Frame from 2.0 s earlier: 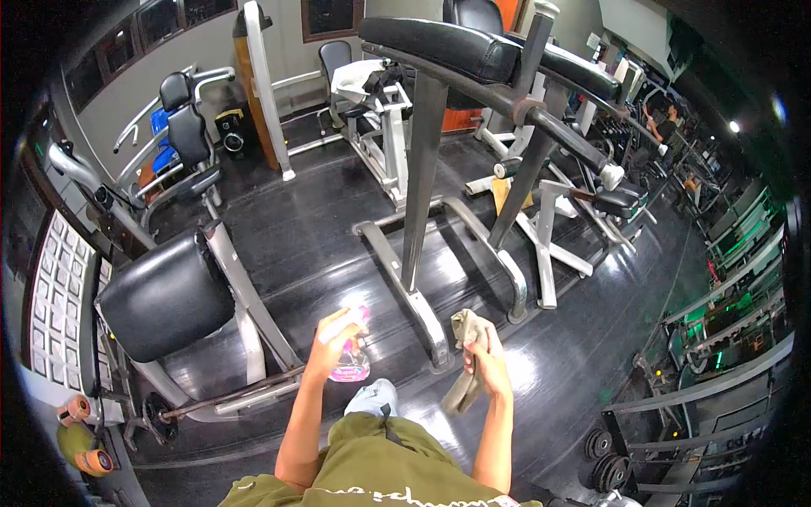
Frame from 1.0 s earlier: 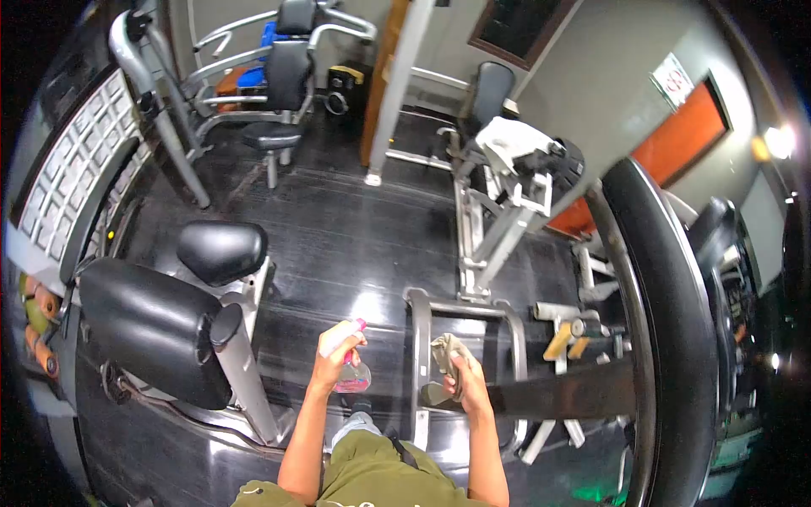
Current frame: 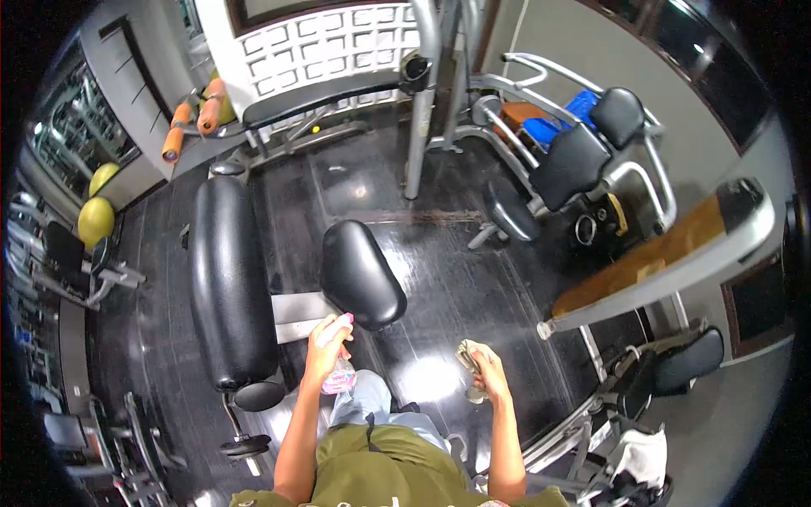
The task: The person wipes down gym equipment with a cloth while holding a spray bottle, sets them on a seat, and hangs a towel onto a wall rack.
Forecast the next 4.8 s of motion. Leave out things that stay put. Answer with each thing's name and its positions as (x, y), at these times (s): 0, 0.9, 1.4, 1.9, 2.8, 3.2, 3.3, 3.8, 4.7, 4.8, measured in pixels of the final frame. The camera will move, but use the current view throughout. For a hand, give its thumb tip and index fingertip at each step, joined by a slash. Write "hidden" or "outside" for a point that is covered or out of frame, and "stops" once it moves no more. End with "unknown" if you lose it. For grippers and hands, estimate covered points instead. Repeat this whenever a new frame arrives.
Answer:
clear spray bottle with pink nozzle: (340, 365) (350, 259) (360, 266) stops
beige cleaning cloth: (470, 368) (405, 249) (375, 224) (371, 238) (365, 223) (369, 243) (368, 235) (363, 231) (337, 226) (327, 233)
left hand: (347, 324)/(350, 326) (352, 232)/(351, 242) (339, 246)/(356, 252) stops
right hand: (472, 348)/(467, 346) (405, 237)/(404, 240) (371, 223)/(373, 220) (370, 242)/(366, 234) (361, 222)/(362, 220) (372, 247)/(364, 237) (368, 237)/(363, 230) (369, 235)/(357, 230) (340, 227)/(331, 226) (332, 233)/(322, 234)

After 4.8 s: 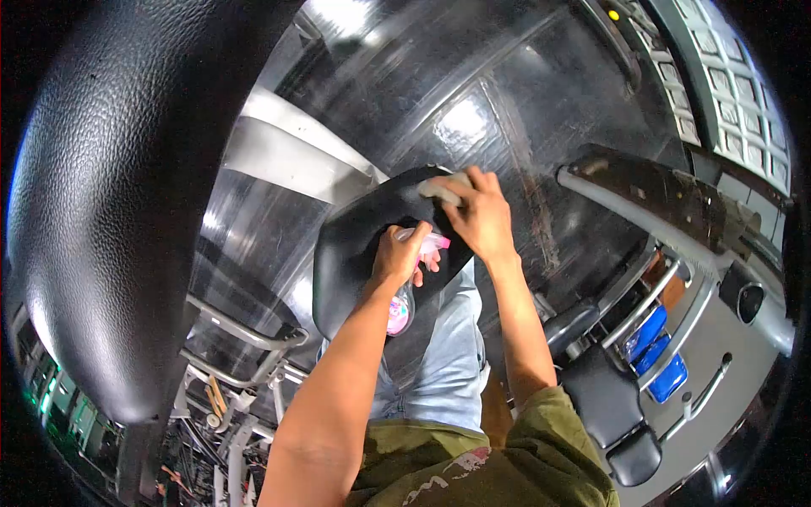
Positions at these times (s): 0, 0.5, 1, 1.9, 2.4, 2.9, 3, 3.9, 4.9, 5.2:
clear spray bottle with pink nozzle: (404, 292) (414, 272) (410, 300) (392, 311) (392, 310) (391, 309) (391, 308) (383, 323) (380, 355) (381, 351)
beige cleaning cloth: (444, 189) (476, 199) (479, 200) (447, 187) (416, 201) (424, 227) (448, 232) (461, 252) (459, 283) (421, 309)
left hand: (430, 221)/(435, 246) (424, 221)/(432, 243) (424, 247)/(417, 244) (355, 273)/(381, 276) (362, 272)/(381, 269) (361, 273)/(378, 269) (361, 273)/(377, 268) (353, 282)/(376, 288) (349, 321)/(374, 323) (333, 316)/(367, 306)
right hand: (446, 201)/(435, 179) (471, 200)/(468, 183) (474, 207)/(471, 192) (444, 193)/(436, 176) (410, 213)/(389, 200) (427, 240)/(403, 224) (456, 246)/(429, 234) (461, 261)/(455, 242) (467, 260)/(467, 258) (410, 311)/(419, 300)

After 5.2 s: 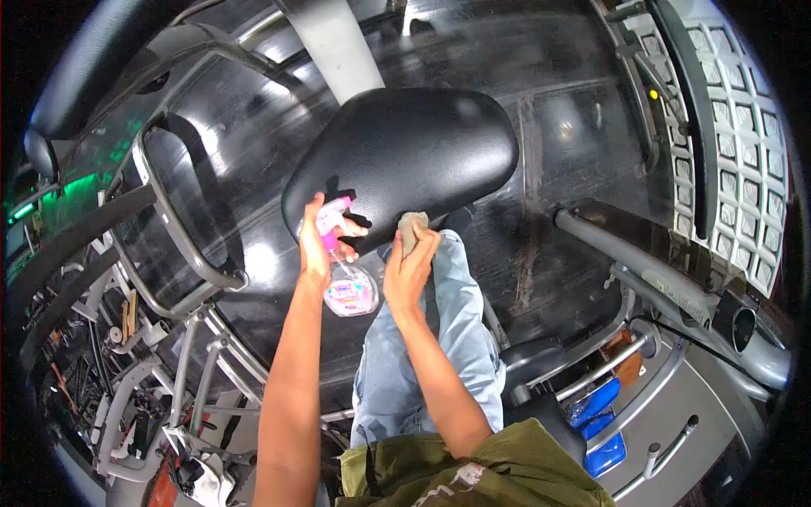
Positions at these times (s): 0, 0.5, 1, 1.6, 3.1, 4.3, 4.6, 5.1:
beige cleaning cloth: (412, 232) (415, 209) (403, 185) (386, 166) (423, 127) (354, 110) (336, 125) (345, 145)
left hand: (314, 189)/(350, 209) (318, 188)/(351, 204) (326, 190)/(356, 203) (330, 194)/(359, 208) (323, 201)/(351, 212) stops
right hand: (399, 230)/(415, 220) (406, 222)/(410, 193) (400, 192)/(394, 166) (385, 169)/(368, 146) (385, 106)/(374, 95) (325, 128)/(327, 116) (333, 131)/(325, 126) (336, 171)/(318, 160)

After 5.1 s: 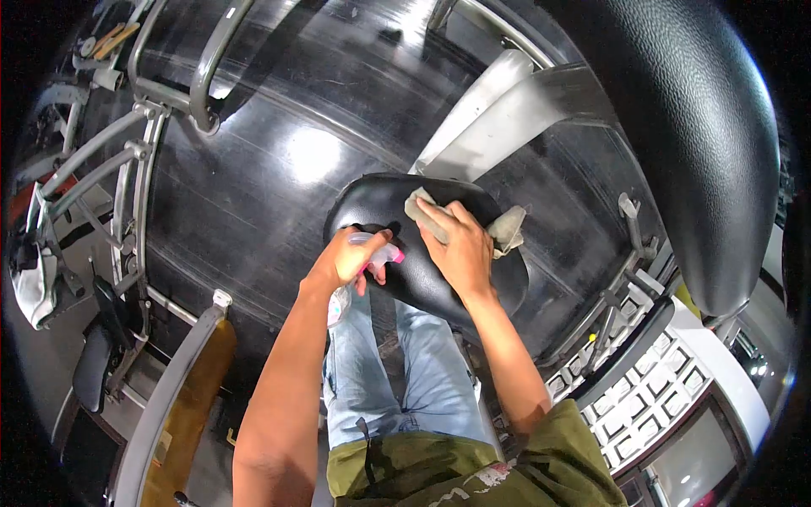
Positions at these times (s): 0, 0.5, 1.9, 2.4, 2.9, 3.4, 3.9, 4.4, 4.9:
clear spray bottle with pink nozzle: (352, 276) (343, 282) (299, 305) (296, 318) (304, 307) (298, 309) (292, 283) (311, 248) (317, 247)
beige cleaning cloth: (450, 222) (447, 256) (427, 310) (425, 296) (401, 290) (391, 282) (405, 278) (408, 278) (400, 247)
left hand: (390, 230)/(388, 258) (389, 231)/(393, 254) (290, 261)/(310, 277) (285, 277)/(307, 294) (303, 274)/(320, 287) (301, 270)/(317, 284) (304, 268)/(302, 273) (316, 228)/(314, 231) (320, 223)/(310, 230)
right hand: (423, 225)/(422, 201) (413, 241)/(420, 217) (427, 321)/(420, 301) (366, 288)/(355, 273) (412, 300)/(392, 286) (354, 282)/(337, 264) (411, 281)/(401, 261) (414, 287)/(404, 268) (388, 239)/(380, 219)

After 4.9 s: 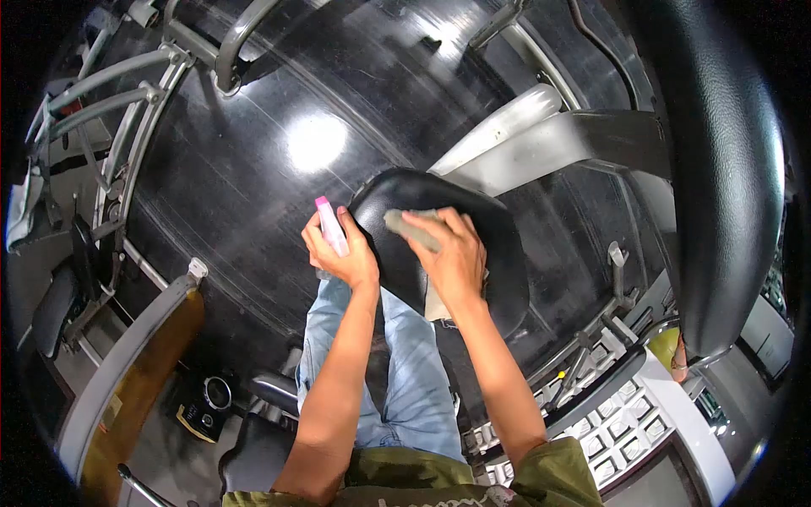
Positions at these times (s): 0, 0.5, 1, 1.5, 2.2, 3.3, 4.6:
clear spray bottle with pink nozzle: (331, 231) (332, 234) (334, 231) (336, 231) (340, 229) (294, 276) (302, 300)
beige cleaning cloth: (423, 247) (453, 239) (473, 239) (460, 210) (417, 182) (390, 190) (401, 238)
left hand: (340, 206)/(327, 210) (339, 213)/(327, 211) (339, 214)/(327, 210) (341, 214)/(329, 209) (351, 210)/(332, 206) (292, 260)/(295, 257) (310, 286)/(310, 283)
right hand: (412, 237)/(410, 214) (427, 187)/(433, 170) (453, 185)/(464, 175) (438, 180)/(452, 172) (400, 174)/(409, 161) (363, 189)/(371, 172) (391, 280)/(366, 267)

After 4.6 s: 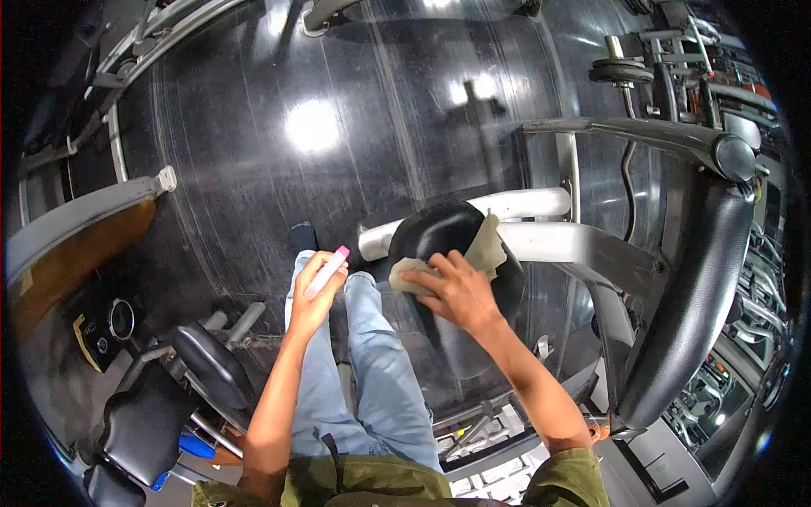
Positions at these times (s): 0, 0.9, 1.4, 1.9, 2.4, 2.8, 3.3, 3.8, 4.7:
clear spray bottle with pink nozzle: (327, 275) (352, 307) (270, 407) hidden hidden hidden hidden hidden hidden
beige cleaning cloth: (454, 262) (472, 315) (437, 424) outside (58, 391) hidden hidden hidden hidden
left hand: (343, 266)/(343, 262) (373, 296)/(372, 290) (299, 394)/(300, 386) unknown
right hand: (423, 294)/(410, 273) (452, 326)/(456, 305) (478, 400)/(462, 368) outside/(255, 468) unknown

